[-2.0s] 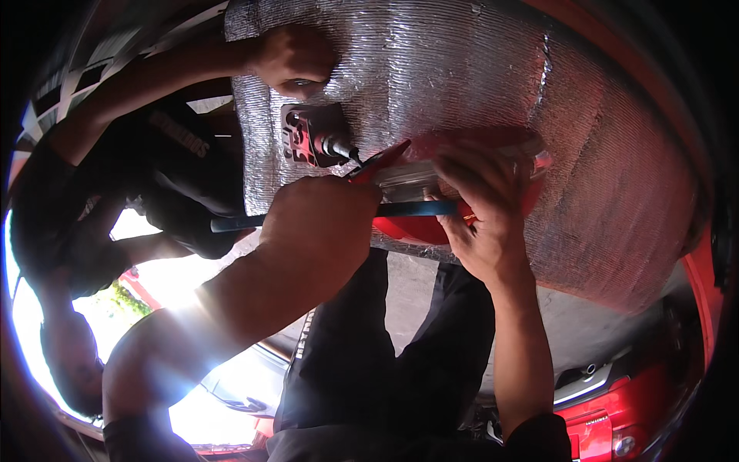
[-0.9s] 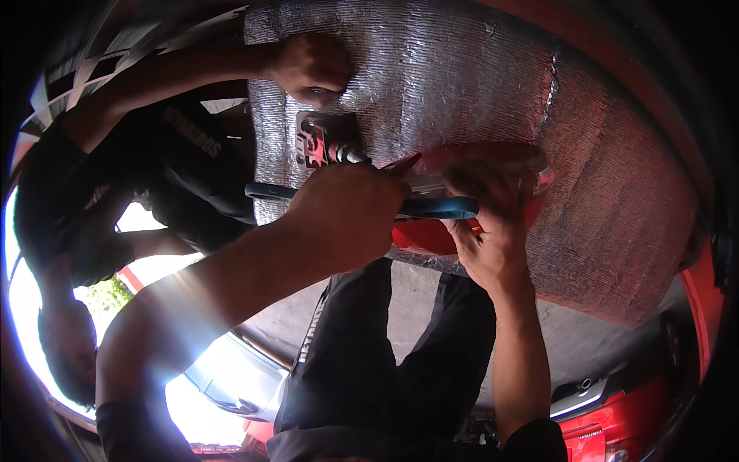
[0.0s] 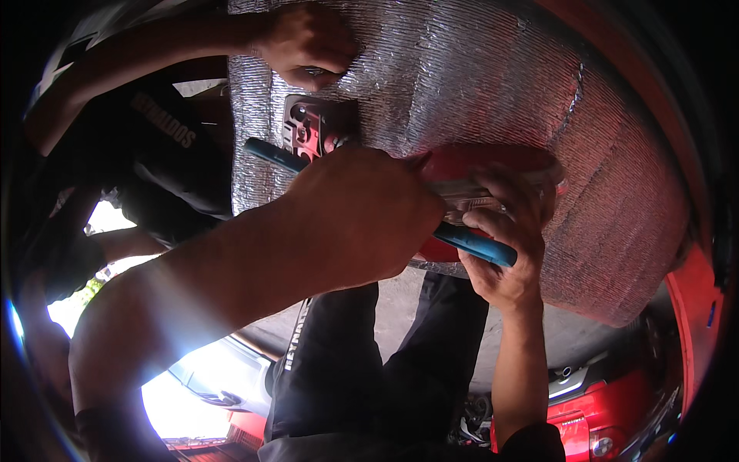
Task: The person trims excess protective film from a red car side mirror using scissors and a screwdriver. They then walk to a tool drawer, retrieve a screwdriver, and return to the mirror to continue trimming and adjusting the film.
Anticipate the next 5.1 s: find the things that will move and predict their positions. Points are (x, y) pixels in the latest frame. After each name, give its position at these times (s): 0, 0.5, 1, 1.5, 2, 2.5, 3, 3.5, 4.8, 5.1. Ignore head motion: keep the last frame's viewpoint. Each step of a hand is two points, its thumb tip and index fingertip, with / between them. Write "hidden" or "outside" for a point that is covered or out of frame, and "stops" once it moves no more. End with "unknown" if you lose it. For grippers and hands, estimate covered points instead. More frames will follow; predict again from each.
blue-handled scissors: (387, 208) (375, 244) (384, 216) (388, 200) (394, 188) (397, 192) (375, 215) (332, 375) (500, 298) (509, 276)
red car side mirror: (473, 201) (466, 199) (477, 200) (480, 200) (483, 200) (483, 202) (478, 205) (458, 214) (437, 214) (435, 237)
left hand: (386, 227)/(401, 211) (389, 247)/(393, 227) (396, 241)/(397, 217) (402, 222)/(398, 205) (399, 218)/(402, 197) (395, 214)/(402, 196) (389, 233)/(392, 212) (383, 378)/(371, 365) (498, 294)/(484, 290) (512, 274)/(495, 269)
right hand: (454, 236)/(468, 212) (452, 244)/(464, 235) (452, 238)/(465, 208) (452, 240)/(462, 201) (448, 245)/(462, 227) (462, 244)/(467, 196) (434, 263)/(441, 219) (416, 261)/(416, 223) (512, 242)/(521, 204) (491, 254)/(502, 217)

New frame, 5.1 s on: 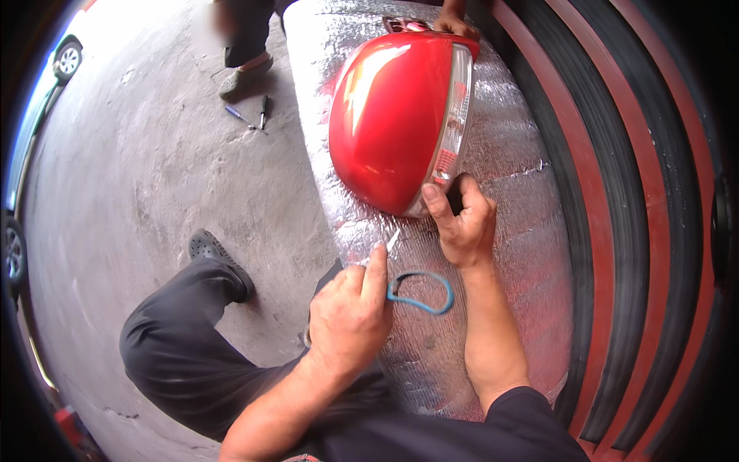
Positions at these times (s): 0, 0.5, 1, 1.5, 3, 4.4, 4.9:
blue-handled scissors: (378, 285) (339, 239) (348, 245) (327, 175) (323, 217) (337, 219) (337, 209)
red car side mirror: (400, 121) (382, 102) (386, 109) (389, 96) (391, 93) (390, 95) (397, 94)
left hand: (375, 295)/(379, 248) (343, 247)/(333, 223) (345, 227)/(329, 199) (322, 171)/(309, 139) (332, 208)/(332, 176) (351, 208)/(343, 172) (345, 203)/(345, 157)
right hand: (425, 187)/(441, 191) (391, 168)/(410, 166) (370, 60)/(375, 33) (381, 42)/(399, 27) (426, 90)/(435, 54) (431, 92)/(438, 52) (439, 95)/(442, 53)

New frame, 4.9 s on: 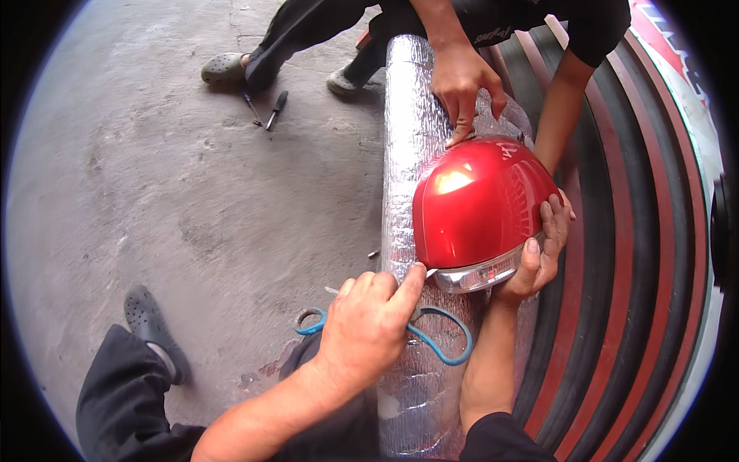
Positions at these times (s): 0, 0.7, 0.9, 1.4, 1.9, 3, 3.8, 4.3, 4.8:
blue-handled scissors: (390, 315) (395, 318) (393, 318) (394, 252) (397, 298) (377, 318) (414, 285) (414, 316) (410, 330)
left hand: (397, 308)/(420, 264) (410, 305)/(422, 264) (409, 308)/(421, 265) (406, 275)/(404, 265) (405, 291)/(423, 274) (408, 298)/(422, 294) (426, 288)/(429, 275) (417, 303)/(433, 274) (414, 308)/(428, 271)
right hand: (530, 243)/(544, 201) (536, 244)/(548, 198) (536, 245)/(547, 198) (530, 247)/(545, 201) (527, 256)/(549, 231) (457, 288)/(525, 253) (449, 287)/(523, 268) (448, 290)/(507, 266) (441, 289)/(505, 266)

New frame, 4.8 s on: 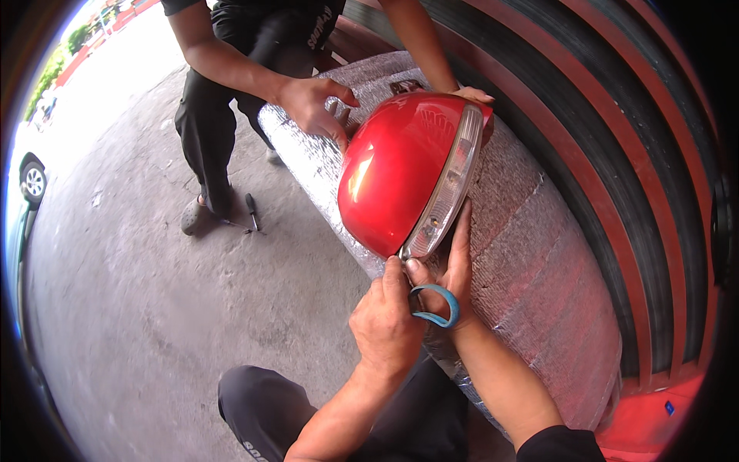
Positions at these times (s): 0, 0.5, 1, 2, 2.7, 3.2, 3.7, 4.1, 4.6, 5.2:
blue-handled scissors: (416, 306) (415, 299) (423, 298) (363, 264) (381, 250) (429, 282) (424, 279) (421, 274) (423, 271) (411, 281)
left hand: (411, 288)/(393, 257) (407, 287)/(391, 254) (411, 281)/(389, 254) (390, 266)/(381, 259) (395, 258)/(390, 247) (415, 274)/(391, 244) (407, 263)/(369, 237) (404, 257)/(367, 236) (415, 265)/(370, 241) (415, 294)/(395, 256)
right hand: (413, 263)/(464, 198) (418, 260)/(463, 194) (422, 256)/(461, 195) (397, 251)/(463, 189) (395, 253)/(463, 190) (432, 259)/(460, 188) (437, 244)/(453, 188) (423, 236)/(457, 182) (439, 192)/(446, 138) (419, 254)/(441, 186)

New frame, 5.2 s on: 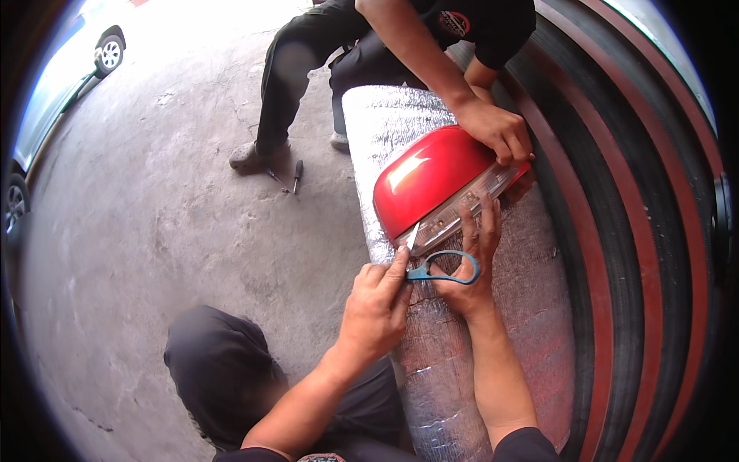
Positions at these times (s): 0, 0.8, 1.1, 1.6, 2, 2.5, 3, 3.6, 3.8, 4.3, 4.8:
blue-handled scissors: (408, 275) (415, 278) (414, 293) (397, 296) (398, 296) (395, 276) (392, 273) (409, 287) stops
blue-handled flathead screwdriver: (277, 180) (277, 180) (277, 180) (287, 191) (303, 208) (362, 266) (422, 240) (446, 220) (451, 218) (470, 302) (459, 317)
left hand: (406, 289)/(404, 247) (415, 297)/(406, 262) (343, 268)/(350, 234) (272, 194)/(279, 186) (260, 191)/(262, 187) (321, 298)/(338, 248) (396, 264)/(398, 229) (424, 274)/(409, 241) (422, 254)/(412, 226) (438, 256)/(417, 233) (437, 255)/(420, 234)
right hand: (424, 261)/(465, 205) (413, 290)/(422, 269) (421, 280)/(413, 287) (397, 291)/(400, 291) (396, 289)/(399, 288) (388, 265)/(393, 285) (385, 270)/(386, 286) (374, 282)/(379, 287) (377, 278)/(382, 274) (361, 287)/(366, 283) (377, 279)/(379, 278)

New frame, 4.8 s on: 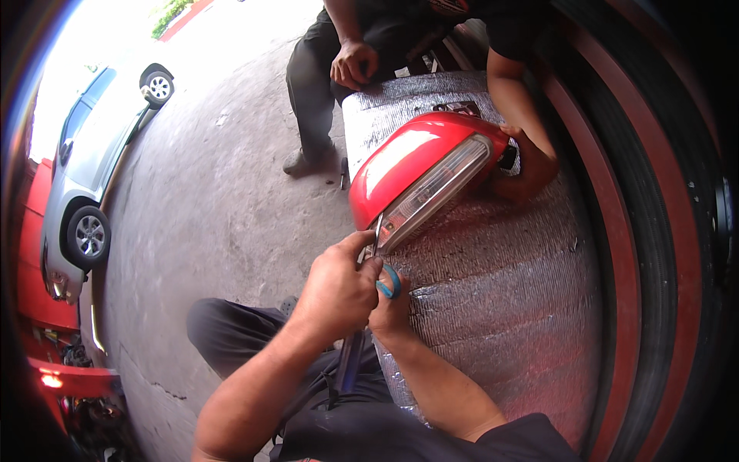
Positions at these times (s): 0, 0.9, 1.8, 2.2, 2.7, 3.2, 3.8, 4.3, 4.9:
blue-handled scissors: (383, 280) (376, 275) (378, 290) (379, 297) (431, 351) (463, 256) (459, 210) (549, 176) (572, 165)
blue-handled flathead screwdriver: (358, 318) (334, 307) (396, 305) (383, 303) (394, 307) (409, 309) (415, 310) stops
left hand: (379, 258)/(376, 237) (380, 233)/(379, 222) (400, 241)/(391, 225) (390, 237)/(387, 225) (397, 244)/(394, 228) (401, 251)/(398, 229) stops
right hand: (355, 274)/(361, 272) (354, 267)/(362, 273) (354, 294)/(359, 294) (367, 291)/(359, 294) (432, 346)/(436, 337) (462, 231)/(461, 234) (457, 176)/(450, 194) (553, 149)/(551, 171) (576, 134)/(570, 161)

